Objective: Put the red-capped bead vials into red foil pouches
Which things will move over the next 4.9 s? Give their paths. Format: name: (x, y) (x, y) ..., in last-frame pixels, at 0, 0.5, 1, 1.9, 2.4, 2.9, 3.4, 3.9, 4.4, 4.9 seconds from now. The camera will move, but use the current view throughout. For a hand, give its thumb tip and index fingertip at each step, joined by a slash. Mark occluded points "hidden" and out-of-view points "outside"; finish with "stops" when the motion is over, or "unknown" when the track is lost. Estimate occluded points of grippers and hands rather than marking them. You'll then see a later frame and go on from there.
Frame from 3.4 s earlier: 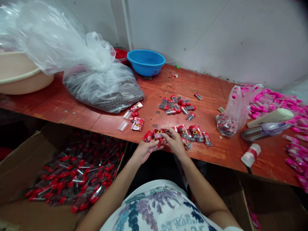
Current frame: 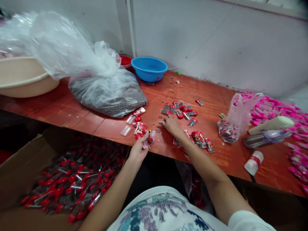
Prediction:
stack of red foil pouches: (146, 137) (141, 139) (146, 138) (152, 138) (155, 138) (160, 138) (165, 141) (164, 143) (159, 138) (154, 142)
red-capped bead vial: (162, 121) (158, 137) (161, 141) (168, 143) (168, 143) (175, 145) (175, 144) hidden hidden hidden
left hand: (148, 133)/(147, 131) (144, 134)/(143, 133) (154, 136)/(151, 134) (164, 141)/(160, 138) (166, 143)/(163, 137) (169, 143)/(164, 138) (175, 148)/(172, 142) (168, 140)/(168, 137) (166, 138)/(163, 136) (156, 136)/(156, 136)
right hand: (162, 122)/(163, 121) (156, 143)/(158, 131) (161, 147)/(163, 137) (167, 148)/(169, 140) (168, 147)/(170, 141) (168, 149)/(172, 140) (175, 149)/(173, 140) (181, 143)/(182, 136) (181, 129)/(178, 126) (191, 120)/(193, 115)

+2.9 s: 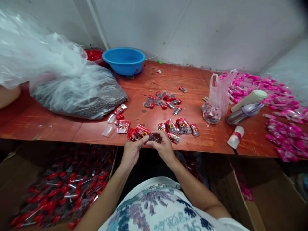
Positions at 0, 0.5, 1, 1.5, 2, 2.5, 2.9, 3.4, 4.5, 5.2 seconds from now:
stack of red foil pouches: (137, 133) (144, 135) (145, 137) (138, 133) (134, 138) (134, 139) (134, 140) (133, 140) (133, 140) (130, 139)
red-capped bead vial: (177, 110) (177, 110) (177, 110) (177, 110) (175, 108) (148, 132) (150, 133) (148, 135) (151, 133) (148, 138)
left hand: (147, 136)/(143, 132) (155, 140)/(153, 135) (148, 134)/(149, 130) (145, 132)/(143, 131) (137, 132)/(135, 131) (137, 132)/(136, 130) (135, 131)/(135, 131) (135, 130)/(135, 131) (135, 131)/(134, 132) (132, 131)/(131, 131)
right hand: (148, 143)/(152, 133) (156, 141)/(153, 132) (163, 134)/(163, 127) (162, 120)/(159, 118) (173, 109)/(175, 105) (148, 135)/(148, 128) (150, 138)/(149, 130) (148, 139)/(148, 131) (150, 138)/(151, 130) (149, 142)/(149, 135)

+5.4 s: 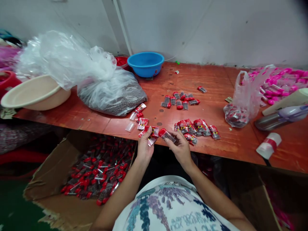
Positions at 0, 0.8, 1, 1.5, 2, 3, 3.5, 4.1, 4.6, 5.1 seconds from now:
stack of red foil pouches: (150, 134) (149, 134) (149, 135) (150, 134) (151, 135) (156, 133) (160, 136) hidden hidden (234, 155)
pile of filled red pouches: (196, 129) (196, 129) (196, 129) (196, 129) (196, 129) (196, 129) (196, 129) (190, 127) (221, 146) hidden
left hand: (152, 127)/(150, 127) (155, 131)/(153, 130) (156, 132)/(153, 131) (160, 136)/(155, 130) (163, 140)/(155, 127) (166, 139)/(163, 134) (170, 139)/(166, 131) (185, 140)/(174, 117) (210, 153)/(218, 132) (238, 165)/(249, 150)
right hand: (167, 139)/(167, 132) (167, 141)/(168, 133) (166, 140)/(166, 133) (167, 143)/(165, 134) (168, 143)/(166, 136) (168, 141)/(169, 135) (170, 143)/(169, 132) (195, 131)/(198, 116) (221, 153)/(226, 138) (247, 180)/(246, 175)

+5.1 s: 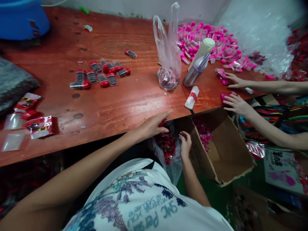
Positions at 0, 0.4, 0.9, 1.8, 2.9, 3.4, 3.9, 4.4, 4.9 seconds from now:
stack of red foil pouches: (163, 123) (113, 125) (68, 128) (62, 132) (53, 136) (52, 136) (57, 134) (68, 135) (76, 138)
red-capped bead vial: (112, 79) (112, 79) (112, 79) (106, 110) (88, 133) (87, 135) (86, 133) (85, 129) (97, 118)
left hand: (166, 130)/(173, 113) (116, 122)/(111, 111) (70, 125)/(68, 118) (64, 125)/(57, 125) (67, 136)/(60, 125) (71, 140)/(61, 121) (75, 136)/(69, 127) (83, 132)/(80, 129) (77, 131)/(78, 122)
right hand: (181, 135)/(181, 131) (119, 135)/(123, 130) (84, 122)/(78, 122) (101, 115)/(99, 110) (90, 139)/(80, 128) (89, 141)/(86, 132) (87, 138)/(90, 126) (88, 137)/(85, 127) unknown

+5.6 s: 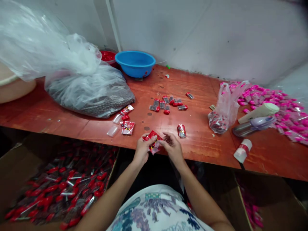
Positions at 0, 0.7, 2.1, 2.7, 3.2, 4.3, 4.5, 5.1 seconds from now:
stack of red foil pouches: (153, 141) (141, 138) (147, 133) (149, 132) (151, 135) (154, 140) (155, 141) (151, 138)
red-capped bead vial: (167, 110) (163, 119) (160, 143) (162, 140) (163, 142) (164, 142) (165, 141) (178, 136)
left hand: (157, 137)/(152, 135) (143, 129)/(141, 129) (156, 136)/(147, 125) (157, 138)/(152, 129) (160, 140)/(154, 127) (162, 142)/(158, 133) (163, 143)/(160, 137) (156, 135)/(151, 128)
right hand: (164, 140)/(164, 133) (164, 120)/(161, 118) (162, 140)/(160, 136) (163, 144)/(161, 136) (164, 145)/(163, 140) (164, 147)/(163, 136) (164, 145)/(163, 137) (159, 139)/(157, 134)

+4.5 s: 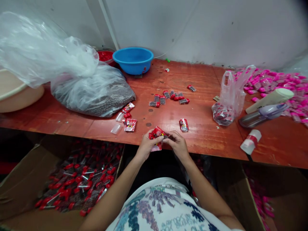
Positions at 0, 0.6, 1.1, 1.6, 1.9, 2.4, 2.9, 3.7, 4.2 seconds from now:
stack of red foil pouches: (155, 137) (152, 134) (138, 128) (139, 132) (143, 131) (144, 130) (146, 130) (151, 130) (156, 135)
red-capped bead vial: (166, 135) (179, 130) stops
red-capped bead vial: (154, 104) (154, 104) (152, 104) (156, 120) (155, 130) (157, 132) (160, 133) (163, 134) (168, 129)
left hand: (163, 138)/(160, 132) (155, 130)/(151, 124) (139, 122)/(136, 122) (138, 124)/(137, 124) (144, 124)/(142, 125) (147, 125)/(144, 124) (155, 130)/(151, 125) (160, 133)/(156, 127) (163, 135)/(160, 127)
right hand: (164, 140)/(163, 132) (159, 134)/(157, 130) (150, 106)/(152, 103) (154, 123)/(155, 115) (155, 136)/(155, 126) (158, 136)/(157, 128) (160, 137)/(160, 130) (163, 139)/(164, 130) (171, 132)/(171, 127)

